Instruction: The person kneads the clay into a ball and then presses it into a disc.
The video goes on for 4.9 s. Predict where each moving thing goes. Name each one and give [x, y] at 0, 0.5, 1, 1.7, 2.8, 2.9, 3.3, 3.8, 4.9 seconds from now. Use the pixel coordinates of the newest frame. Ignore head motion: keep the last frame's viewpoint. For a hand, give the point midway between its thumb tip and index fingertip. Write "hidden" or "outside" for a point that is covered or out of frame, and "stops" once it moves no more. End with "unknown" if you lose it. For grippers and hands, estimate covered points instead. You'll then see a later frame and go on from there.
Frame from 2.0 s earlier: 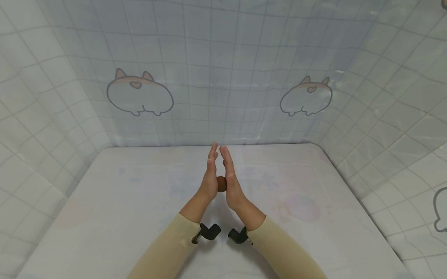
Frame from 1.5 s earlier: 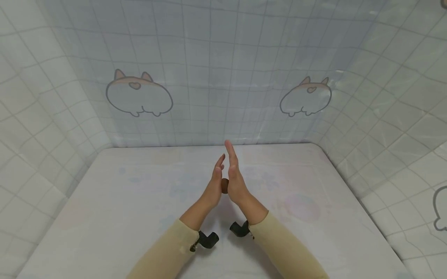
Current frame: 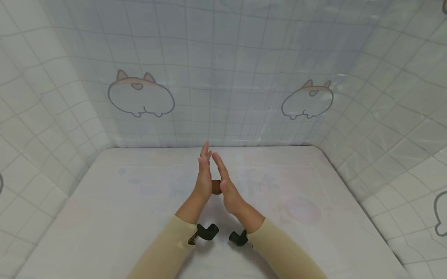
left hand: [197, 149] [207, 157] [211, 160] [198, 147] [212, 161] [212, 162] [207, 162] [199, 155] [209, 157]
right hand: [213, 168] [217, 163] [220, 154] [216, 161] unknown

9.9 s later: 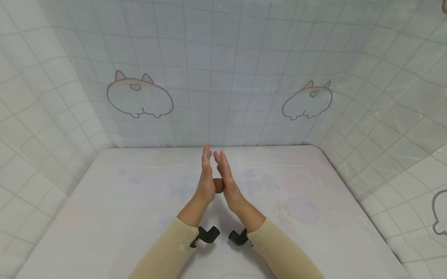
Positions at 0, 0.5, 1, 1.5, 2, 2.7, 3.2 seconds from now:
left hand: [199, 153] [210, 162] [210, 167] [201, 161] [205, 160] [206, 167] [196, 159]
right hand: [221, 164] [230, 157] [224, 157] [214, 167] [217, 170] [215, 162] [214, 170]

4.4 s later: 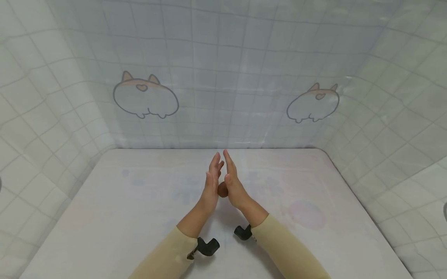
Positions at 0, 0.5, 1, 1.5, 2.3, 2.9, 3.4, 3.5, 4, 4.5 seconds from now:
left hand: [207, 162] [202, 153] [215, 165] [209, 164] [201, 155] [211, 165] [203, 162] [202, 161] [192, 152] [204, 160]
right hand: [219, 162] [220, 172] [229, 165] [224, 163] [221, 171] [223, 162] [219, 167] [218, 170] [215, 180] [220, 178]

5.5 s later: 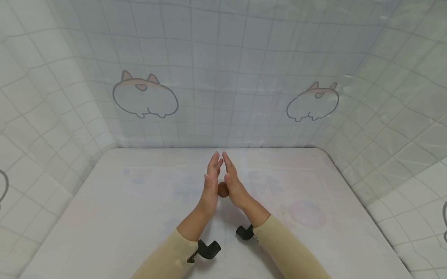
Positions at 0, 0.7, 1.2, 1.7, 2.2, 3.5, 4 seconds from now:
brown clay ball: [223, 189] [224, 190] [227, 194] [230, 193] [223, 191] [231, 196] [225, 194]
left hand: [205, 163] [211, 158] [217, 169] [217, 173] [206, 163] [219, 175] [208, 165]
right hand: [219, 163] [225, 172] [229, 164] [228, 158] [221, 168] [228, 162] [224, 171]

